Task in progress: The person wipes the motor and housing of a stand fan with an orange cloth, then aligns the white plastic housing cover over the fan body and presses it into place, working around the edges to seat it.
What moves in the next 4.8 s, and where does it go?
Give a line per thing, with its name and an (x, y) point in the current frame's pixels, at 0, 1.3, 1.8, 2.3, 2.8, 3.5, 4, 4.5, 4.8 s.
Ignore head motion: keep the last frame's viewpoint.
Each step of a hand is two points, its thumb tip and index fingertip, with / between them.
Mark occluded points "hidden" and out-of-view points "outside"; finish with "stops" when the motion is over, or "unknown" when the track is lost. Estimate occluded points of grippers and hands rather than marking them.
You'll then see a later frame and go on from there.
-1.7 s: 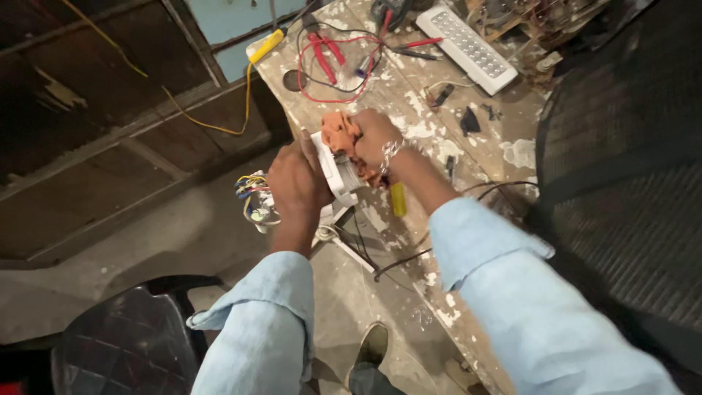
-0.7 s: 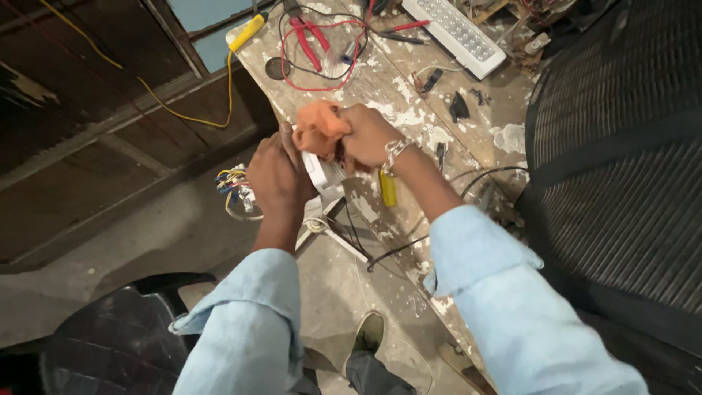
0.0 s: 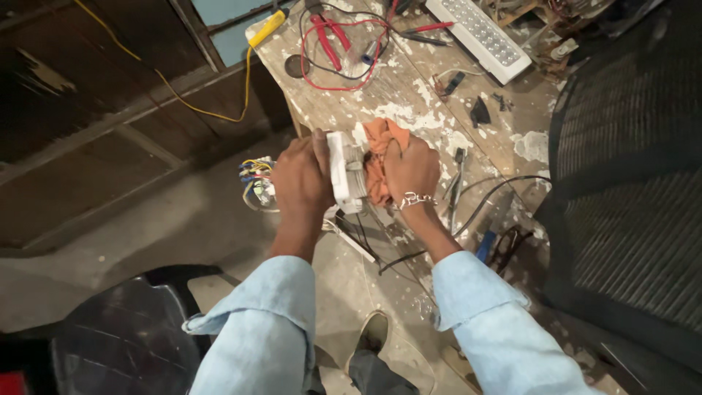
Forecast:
orange cloth: (382, 151) (391, 153) (381, 155) (441, 129) (356, 110) (387, 177) (395, 169) (369, 171) (363, 172)
stand fan with exposed motor: (341, 172) (336, 151) (334, 145) (338, 148) (343, 154) (346, 157) (346, 154) (336, 144) (338, 150)
left hand: (319, 132)/(323, 152) (311, 111)/(315, 131) (311, 102)/(315, 126) (311, 105)/(316, 128) (321, 117)/(323, 136) (324, 118)/(323, 139) (321, 114)/(323, 139) (312, 102)/(311, 129) (309, 107)/(311, 134)
right hand: (395, 143)/(399, 146) (387, 159)/(393, 149) (372, 165)/(384, 146) (435, 134)/(440, 128) (359, 128)/(366, 131) (384, 183)/(384, 187) (397, 167)/(390, 155) (370, 178)/(363, 171) (359, 181)/(357, 182)

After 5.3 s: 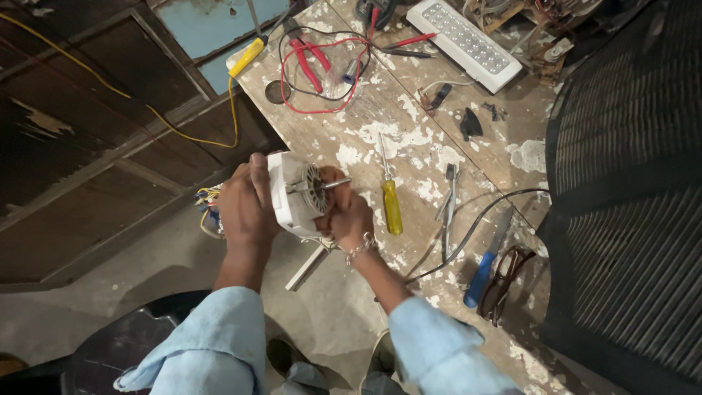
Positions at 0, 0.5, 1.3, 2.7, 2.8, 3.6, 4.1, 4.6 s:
orange cloth: (336, 193) (291, 196) (299, 205) (289, 160) (284, 169) (332, 172) (308, 157) (262, 114)
stand fan with exposed motor: (294, 194) (273, 171) (272, 179) (298, 218) (293, 221) (295, 209) (297, 215) (292, 204)
left hand: (257, 157)/(270, 179) (253, 155)/(269, 168) (247, 153)/(262, 175) (271, 171)/(276, 181) (271, 174)/(272, 184) (271, 169)/(281, 184) (269, 172)/(280, 189) (272, 167)/(284, 180)
right hand: (322, 210)/(328, 188) (295, 211)/(298, 174) (299, 228)/(284, 196) (310, 173)/(307, 148) (308, 191)/(306, 163) (308, 156)/(314, 165) (307, 177)/(307, 155) (263, 145)/(268, 101)

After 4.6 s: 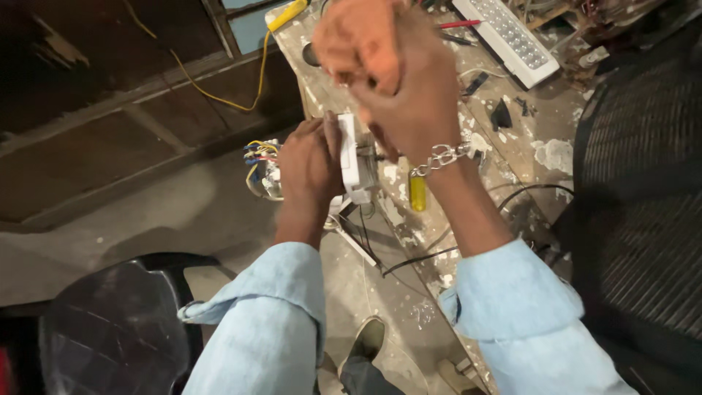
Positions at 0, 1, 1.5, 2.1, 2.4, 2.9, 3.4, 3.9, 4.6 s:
orange cloth: (358, 42) (212, 106) (230, 113) (225, 135) (217, 162) (234, 132) (271, 146) (265, 159) (253, 160)
stand fan with exposed motor: (350, 159) (227, 179) (227, 179) (227, 179) (227, 179) (265, 168) (280, 168) (280, 178) (283, 180)
pale green capacitor: hidden (247, 168) (139, 136) (135, 156) (143, 151) (186, 171) stops
left hand: (332, 117)/(335, 136) (217, 170)/(246, 177) (155, 140)/(174, 127) (167, 158)/(184, 143) (192, 160)/(197, 137) (256, 188)/(247, 160) (265, 184)/(269, 183) (266, 186)/(270, 185) (271, 184)/(263, 190)
right hand: (346, 81)/(370, 26) (217, 125)/(217, 92) (229, 124)/(238, 95) (236, 157)/(239, 127) (226, 210)/(239, 182) (233, 173)/(265, 136) (271, 141)/(256, 125) (265, 152)/(275, 138) (230, 144)/(259, 135)

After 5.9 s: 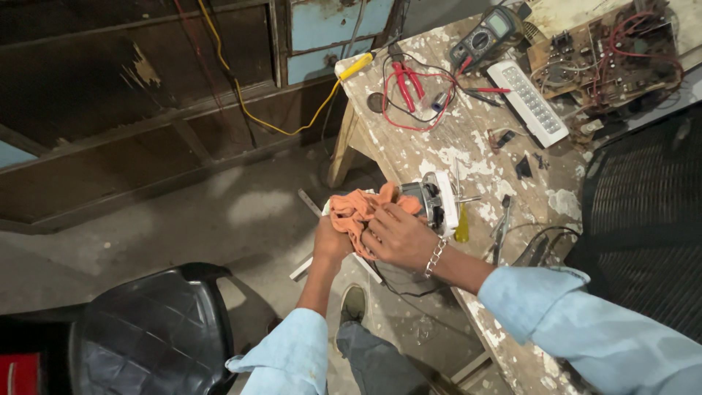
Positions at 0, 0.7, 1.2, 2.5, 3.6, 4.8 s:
orange cloth: (356, 213) (373, 164) (355, 202) (362, 251) (375, 200) (377, 199)
stand fan with exposed motor: (419, 204) (415, 221) (412, 198) (406, 204) (422, 208) (414, 215)
left hand: (361, 222)/(356, 214) (363, 221)/(358, 218) (353, 220)/(357, 214) (362, 219)/(354, 214) (359, 213)/(358, 206) (348, 201)/(355, 207)
right hand: (379, 242)/(375, 233) (386, 182)/(398, 132) (378, 238)/(366, 218) (370, 228)/(364, 232) (364, 228)/(382, 213) (388, 196)/(366, 170)

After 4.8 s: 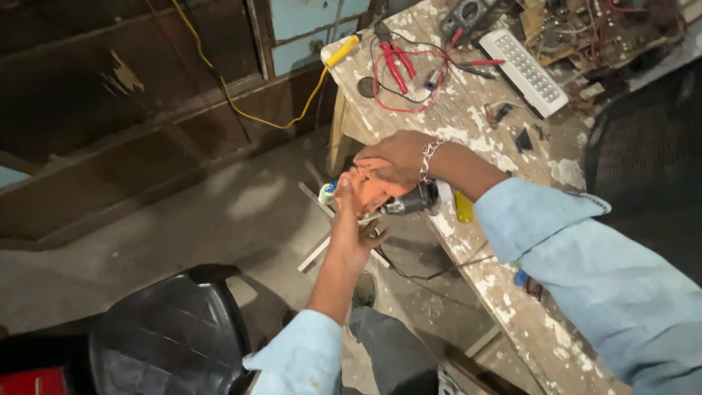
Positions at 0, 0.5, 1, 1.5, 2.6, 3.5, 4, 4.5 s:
orange cloth: (373, 184) (372, 184) (356, 187) (360, 183) (350, 148) (282, 76) (307, 106) (311, 104)
stand fan with exposed motor: (410, 197) (420, 195) (420, 182) (426, 188) (414, 190) stops
pale green capacitor: (326, 194) (326, 194) hidden hidden (336, 202) (291, 130) (313, 133) hidden
left hand: (345, 189)/(353, 195) (392, 196)/(379, 183) (408, 195)/(373, 170) (409, 197)/(365, 180) (318, 184)/(334, 187) (289, 134)/(288, 120) (299, 127)/(309, 119) (322, 126)/(328, 126)
right hand: (384, 180)/(360, 156) (417, 190)/(399, 177) (379, 175)/(388, 174) (378, 180)/(393, 173) (350, 146)/(352, 143) (298, 78)/(296, 67) (329, 117)/(319, 112) (331, 148)/(304, 95)

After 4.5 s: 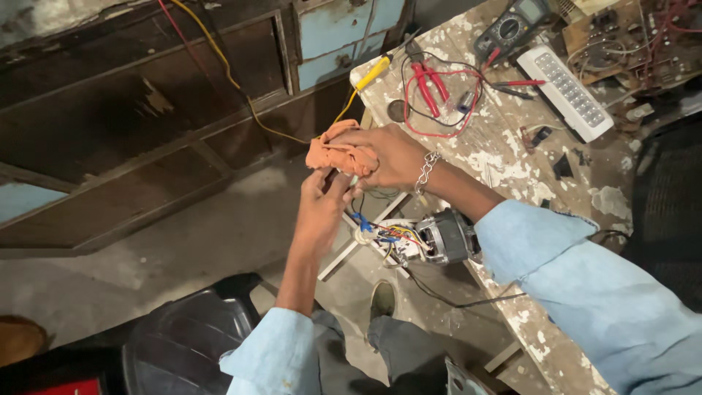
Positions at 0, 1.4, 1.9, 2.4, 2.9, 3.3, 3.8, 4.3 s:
orange cloth: (340, 151) (406, 153) (426, 167) (438, 164) stops
pale green capacitor: hidden (372, 193) (367, 241) hidden hidden hidden hidden hidden
left hand: (351, 172)/(357, 169) (366, 204)/(362, 183) (364, 225)/(365, 230) (393, 233)/(408, 232) (394, 227)/(406, 231) (401, 232)/(415, 244) (408, 234)/(413, 252) (408, 228)/(410, 247)
right hand: (361, 197)/(334, 142) (400, 159)/(412, 152) (423, 178)/(428, 156) (441, 167)/(448, 158) (447, 165)/(452, 157) (439, 168)/(448, 160) (433, 175)/(449, 155) (431, 173)/(452, 151)

